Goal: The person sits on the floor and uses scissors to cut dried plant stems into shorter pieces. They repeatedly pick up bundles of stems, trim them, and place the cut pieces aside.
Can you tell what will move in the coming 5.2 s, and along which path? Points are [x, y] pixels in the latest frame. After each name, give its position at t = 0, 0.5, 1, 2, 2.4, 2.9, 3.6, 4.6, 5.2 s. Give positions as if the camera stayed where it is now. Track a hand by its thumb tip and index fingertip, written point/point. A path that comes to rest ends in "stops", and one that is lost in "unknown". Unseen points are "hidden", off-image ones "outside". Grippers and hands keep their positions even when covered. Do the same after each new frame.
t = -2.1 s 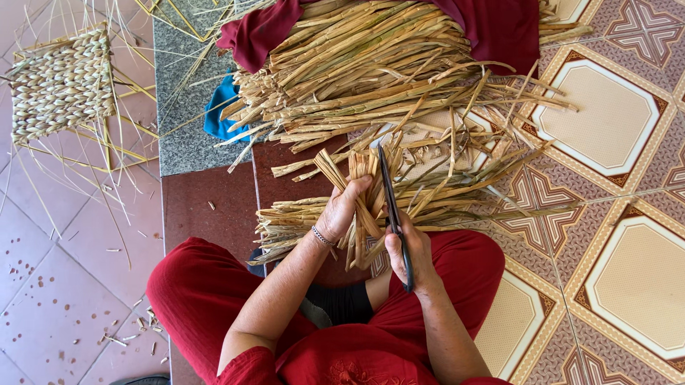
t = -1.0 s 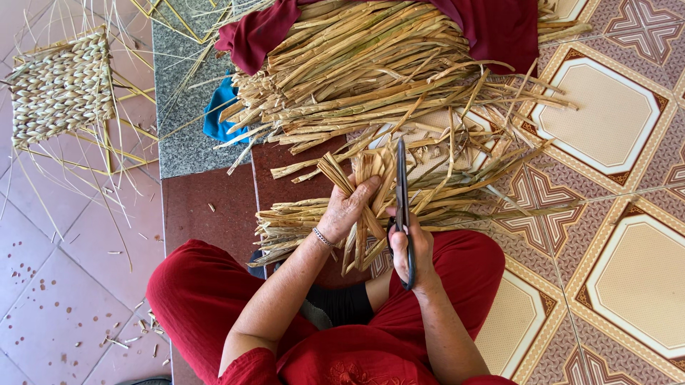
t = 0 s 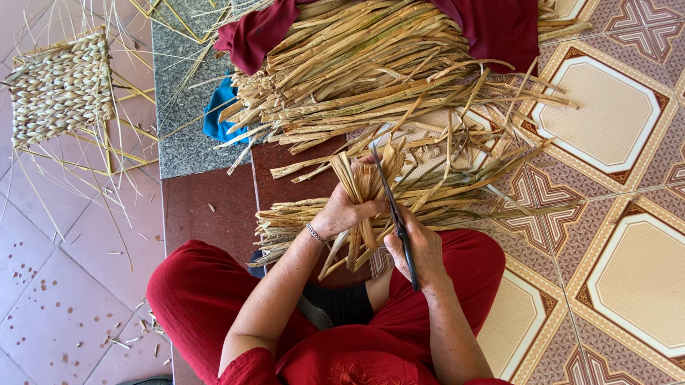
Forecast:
large black scissors: [397, 217] [395, 219] [403, 212] [408, 214] [395, 221] [388, 220] [392, 218] [393, 217] [410, 210]
thick bundle of dried stems: [362, 199] [360, 201] [356, 197] [356, 197] [362, 200] [360, 201] [352, 198] [352, 197] [346, 186]
left hand: [382, 205]/[378, 156] [379, 212]/[376, 154] [373, 183]/[374, 169] [374, 180]/[377, 177] [384, 204]/[375, 169] [369, 187]/[355, 151] [371, 187]/[370, 179] [371, 187]/[369, 182] [360, 169]/[362, 168]
right hand: [388, 237]/[395, 202] [391, 234]/[391, 209] [398, 232]/[395, 205] [402, 236]/[396, 207] [384, 244]/[397, 206] [370, 242]/[395, 208] [393, 241]/[383, 210] [388, 234]/[391, 206] [406, 223]/[395, 206]

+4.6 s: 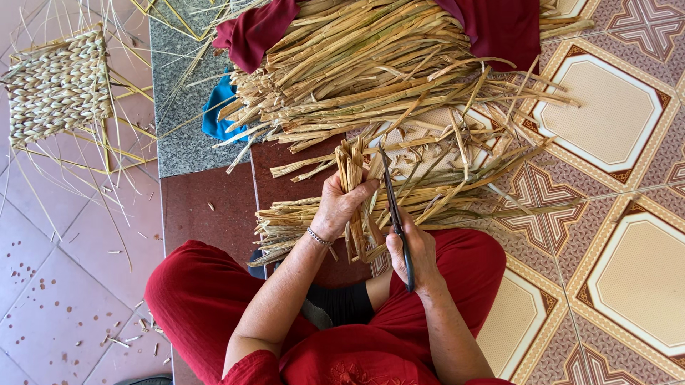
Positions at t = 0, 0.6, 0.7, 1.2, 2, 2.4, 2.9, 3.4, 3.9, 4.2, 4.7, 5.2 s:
large black scissors: [396, 216] [413, 209] [417, 206] [363, 234] [393, 159] [402, 158] [406, 162] [409, 165] [440, 172] [445, 172] [447, 172] [461, 166]
thick bundle of dried stems: [354, 196] [348, 185] [338, 171] [261, 115] [333, 163] [360, 188] [369, 197] stops
small bunch of pale dried stems: hidden hidden hidden hidden hidden hidden [392, 145] [380, 122] [387, 125] [394, 136] [374, 133] [368, 148]
left hand: [373, 186]/[371, 180] [362, 167]/[364, 166] [346, 150]/[351, 152] [242, 50]/[243, 36] [187, 188]/[206, 191] [244, 193]/[267, 206] [369, 202]/[352, 135] [367, 150]/[364, 134] [379, 150]/[366, 126] [384, 157]/[374, 135] [363, 155]/[366, 154] [356, 169]/[351, 179]
right hand: [391, 233]/[394, 204] [409, 222]/[398, 204] [419, 226]/[401, 206] [377, 256]/[350, 232] [395, 167]/[383, 180] [400, 164]/[400, 181] [403, 167]/[401, 186] [406, 169]/[395, 163] [427, 185]/[438, 162] [436, 184]/[436, 167] [462, 186]/[435, 163] [484, 175]/[446, 153]

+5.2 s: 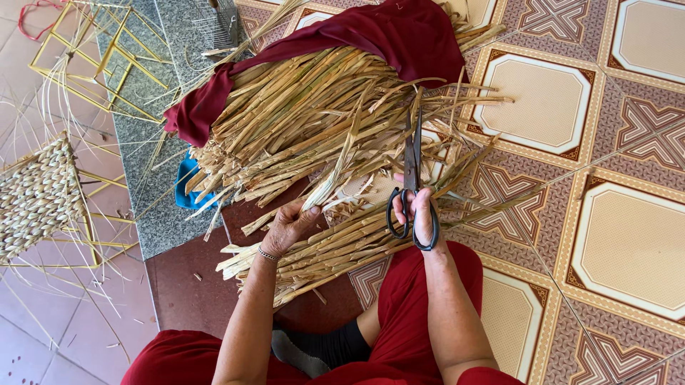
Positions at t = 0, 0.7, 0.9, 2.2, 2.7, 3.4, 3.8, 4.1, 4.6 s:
large black scissors: [412, 184] [390, 199] [386, 206] [384, 219] [389, 221] [378, 213] [362, 224] [368, 216] [368, 215]
small bunch of pale dried stems: [324, 187] [306, 178] [303, 180] [286, 189] [287, 190] [297, 185] [297, 184] [298, 183] [306, 185]
left hand: [318, 209]/[317, 219] [309, 197]/[317, 203] [307, 196]/[315, 203] [301, 202]/[302, 195] [302, 202]/[302, 194] [301, 201]/[304, 189] [302, 199]/[305, 194] [302, 200]/[307, 195] [308, 203]/[313, 195]
right hand: [431, 189]/[398, 175] [389, 221]/[381, 195] [382, 225]/[376, 200] [385, 239]/[377, 212] [389, 244]/[382, 215] [371, 227]/[366, 215] [357, 238]/[359, 210] [363, 232]/[361, 212] [365, 225]/[361, 213]

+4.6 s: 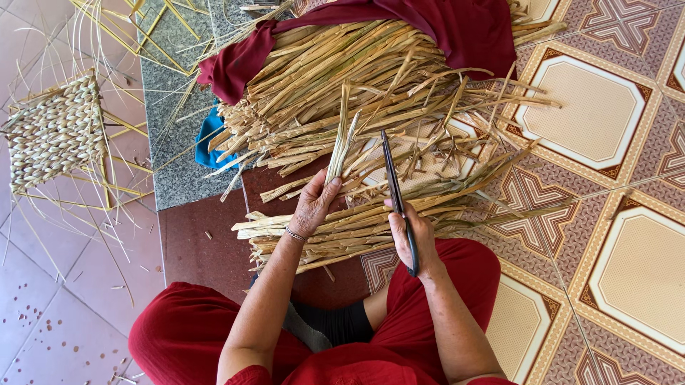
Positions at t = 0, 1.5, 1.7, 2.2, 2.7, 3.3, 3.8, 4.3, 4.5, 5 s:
large black scissors: [398, 204] [422, 207] [398, 215] [401, 193] [425, 190] [468, 191] [504, 207] [407, 198] [419, 208] [457, 202]
small bunch of pale dried stems: [336, 164] [305, 157] [304, 157] [296, 165] [296, 169] [310, 178] [325, 181] [330, 231] [324, 227] [321, 226]
left hand: [336, 182]/[341, 175] [321, 172]/[322, 166] [318, 171]/[320, 167] [310, 179]/[314, 182] [310, 182]/[315, 183] [320, 194]/[323, 194] [334, 197]/[336, 193] [377, 234]/[375, 212] [377, 236]/[371, 205] [322, 220]/[318, 216]
right hand: [394, 214]/[390, 201] [445, 216]/[402, 206] [424, 210]/[380, 211] [429, 186]/[384, 186] [447, 191]/[408, 187] [481, 202]/[456, 179] [515, 218]/[486, 193] [413, 205]/[395, 203] [432, 191]/[405, 201] [480, 197]/[447, 195]

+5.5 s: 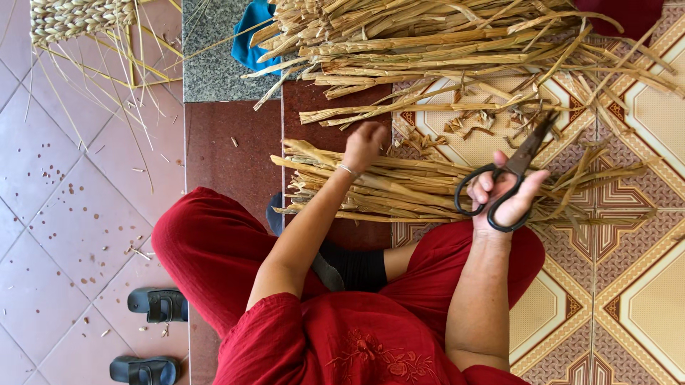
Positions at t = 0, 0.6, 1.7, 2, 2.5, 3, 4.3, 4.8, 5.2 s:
large black scissors: [514, 171] [502, 168] [460, 157] [464, 157] [462, 161] [461, 162] [441, 169] [457, 162] [456, 163]
few long dried stems: [369, 110] [364, 106] [404, 133] [405, 138] [405, 135] [409, 136] [403, 127] [385, 126] [349, 131]
left hand: [384, 130]/[383, 128] [354, 102]/[364, 103] [402, 149]/[405, 147] [402, 154]/[408, 151] [398, 150]/[405, 154] [405, 154]/[413, 144] [397, 146]/[405, 132] [392, 140]/[381, 117] [329, 109]/[348, 108]
right hand: [551, 180]/[499, 158] [530, 169]/[489, 154] [468, 174]/[451, 138] [463, 174]/[452, 144] [460, 174]/[445, 157] [461, 174]/[450, 152] [436, 184]/[434, 155] [454, 169]/[438, 158] [456, 168]/[437, 157]

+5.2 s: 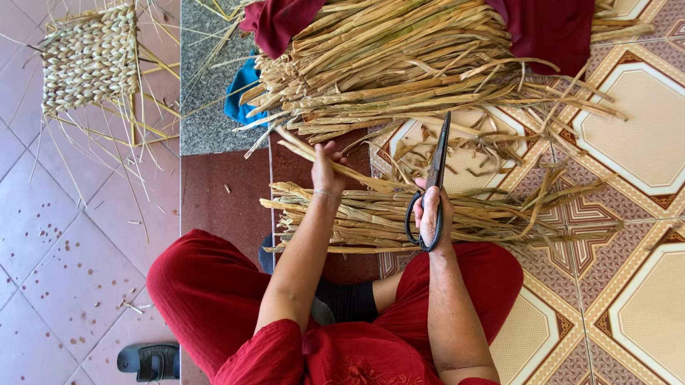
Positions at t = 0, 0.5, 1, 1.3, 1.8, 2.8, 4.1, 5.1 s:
large black scissors: [433, 185] [429, 184] [429, 182] [435, 184] [417, 189] [432, 185] [464, 186] [389, 210]
few long dried stems: [337, 166] [355, 156] [353, 148] [330, 149] [361, 159] [369, 172] [341, 165] [251, 144]
left hand: [317, 147]/[334, 145] [352, 131]/[357, 138] [352, 131]/[357, 132] [336, 140]/[337, 129] [374, 160]/[379, 158] [377, 173]/[386, 168] [363, 158]/[360, 144] [210, 129]/[233, 107]
right hand: [434, 190]/[417, 182] [427, 189]/[414, 183] [427, 189]/[415, 182] [436, 193]/[417, 182] [419, 202]/[408, 179] [430, 197]/[421, 177] [465, 199]/[445, 179] [398, 220]/[373, 206]

